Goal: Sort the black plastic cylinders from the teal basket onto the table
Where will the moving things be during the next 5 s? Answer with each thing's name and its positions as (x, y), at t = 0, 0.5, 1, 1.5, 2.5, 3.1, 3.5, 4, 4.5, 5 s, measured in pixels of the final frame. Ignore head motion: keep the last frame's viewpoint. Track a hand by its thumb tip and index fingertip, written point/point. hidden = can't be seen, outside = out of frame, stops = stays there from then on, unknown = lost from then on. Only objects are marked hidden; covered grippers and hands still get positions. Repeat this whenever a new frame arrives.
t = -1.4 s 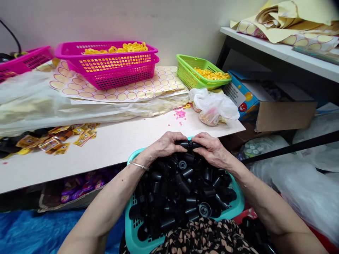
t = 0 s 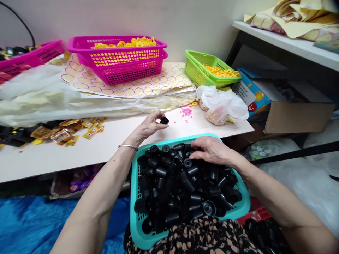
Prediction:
black plastic cylinder: (164, 121) (154, 127) stops
black plastic cylinder: hidden (196, 145) (201, 146) (196, 150) (134, 128) (144, 127) stops
black plastic cylinder: hidden hidden hidden hidden hidden (188, 152) (198, 149) (197, 147) (193, 147) (187, 147)
narrow black plastic cylinder: hidden hidden (176, 154) (182, 150) hidden hidden hidden hidden hidden hidden
narrow black plastic cylinder: hidden hidden hidden hidden hidden hidden hidden (169, 152) (169, 143) (173, 146)
left hand: (168, 127)/(165, 120) (160, 134)/(158, 127) (184, 160)/(180, 153) (183, 151)/(184, 147) (139, 131)/(136, 124) (168, 157)/(174, 158) (172, 155)/(179, 155) (164, 155)/(169, 153) (169, 145)/(168, 141) (174, 148)/(173, 142)
right hand: (189, 158)/(195, 153) (198, 147)/(195, 138) (203, 151)/(200, 139) (198, 158)/(196, 146) (178, 165)/(181, 160) (193, 159)/(187, 148) (197, 156)/(195, 145) (199, 154)/(197, 143) (193, 155)/(193, 145) (189, 154)/(188, 146)

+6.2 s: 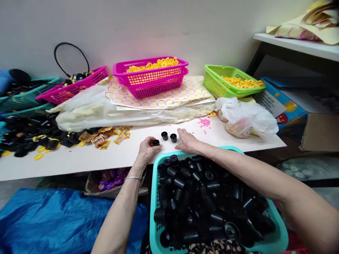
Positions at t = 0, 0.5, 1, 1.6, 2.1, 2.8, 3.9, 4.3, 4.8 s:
black plastic cylinder: (165, 135) (156, 123) stops
black plastic cylinder: (155, 143) (153, 134) (152, 126) stops
black plastic cylinder: hidden hidden hidden (185, 157) (191, 156) (200, 154) (197, 160) (195, 161) (185, 152)
left hand: (163, 146)/(156, 140) (157, 130)/(157, 124) (155, 136)/(150, 130) (171, 161)/(173, 159) (181, 174)/(187, 165) (194, 168)/(190, 169) (189, 169)/(193, 164) (191, 171)/(192, 164) (191, 156)/(191, 152)
right hand: (177, 147)/(177, 136) (157, 129)/(159, 125) (173, 138)/(169, 137) (191, 160)/(184, 154) (196, 163)/(190, 154) (203, 160)/(200, 153) (203, 167)/(198, 160) (202, 166)/(195, 161) (190, 159)/(189, 154)

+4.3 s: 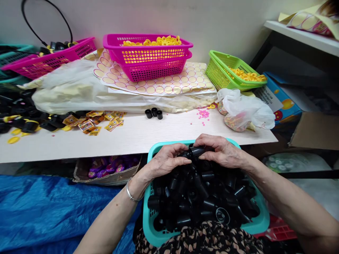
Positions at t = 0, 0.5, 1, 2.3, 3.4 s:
black plastic cylinder: (197, 152) (187, 142) (148, 128) (153, 123) (153, 123)
black plastic cylinder: hidden hidden hidden (207, 146) (190, 142)
left hand: (190, 162)/(191, 155) (191, 146)/(190, 142) (152, 130)/(147, 123) (193, 156)/(198, 150) (197, 148)/(191, 138)
right hand: (201, 157)/(195, 152) (190, 150)/(188, 144) (183, 167)/(188, 164) (208, 153)/(205, 143) (188, 164)/(185, 141)

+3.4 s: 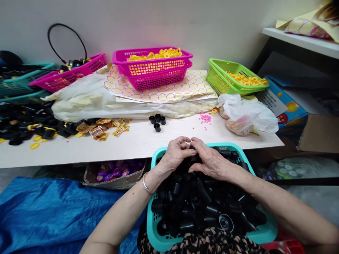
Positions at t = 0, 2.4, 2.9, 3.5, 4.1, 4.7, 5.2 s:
black plastic cylinder: (191, 147) (131, 144) (144, 133) (152, 127) stops
black plastic cylinder: hidden hidden hidden hidden (183, 162) (189, 154) (188, 152)
narrow black plastic cylinder: hidden hidden hidden hidden hidden (177, 164) (184, 162)
left hand: (198, 152)/(192, 143) (142, 149)/(138, 139) (148, 139)/(146, 132) (150, 141)/(148, 136) (169, 180)/(171, 174) (185, 171)/(181, 162) (194, 170)/(193, 162)

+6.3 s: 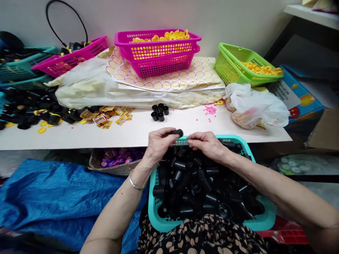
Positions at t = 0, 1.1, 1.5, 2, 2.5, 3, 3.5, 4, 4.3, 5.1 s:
black plastic cylinder: (177, 133) (156, 123) stops
black plastic cylinder: hidden hidden (202, 160) (205, 156) (205, 157) (206, 155) (205, 153) (201, 155) (196, 156) (173, 150)
left hand: (178, 137)/(177, 131) (180, 167)/(186, 166) (172, 172)/(181, 168) (171, 168)/(177, 168) (173, 165)/(177, 164) (185, 174)/(183, 168) (187, 159)/(186, 147) (186, 152)/(183, 148) (192, 157)/(187, 150) (181, 154)/(183, 143)
right hand: (189, 142)/(187, 145) (203, 167)/(192, 154) (204, 168)/(200, 156) (208, 164)/(203, 152) (208, 164)/(206, 155) (208, 162)/(205, 154) (205, 163)/(202, 150) (201, 162)/(199, 154) (195, 167)/(194, 152) (174, 150)/(178, 144)

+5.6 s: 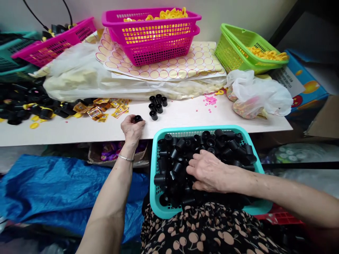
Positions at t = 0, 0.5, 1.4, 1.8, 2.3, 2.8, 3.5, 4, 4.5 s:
black plastic cylinder: hidden (194, 165) (195, 154) (198, 151) (200, 152) (199, 153) (196, 148) (185, 149) hidden
left hand: (144, 121)/(137, 116) (174, 169)/(180, 168) (193, 164)/(190, 153) (196, 162)/(193, 146) (194, 163)/(190, 150) (194, 165)/(192, 149) (197, 152)/(198, 144) (187, 153)/(188, 144) unknown
right hand: (193, 186)/(195, 177) (200, 166)/(193, 161) (195, 161)/(193, 153) (197, 160)/(197, 151) (197, 160)/(192, 147) (197, 160)/(192, 149) (194, 156)/(193, 149) (190, 159)/(185, 147) (197, 182)/(193, 180)

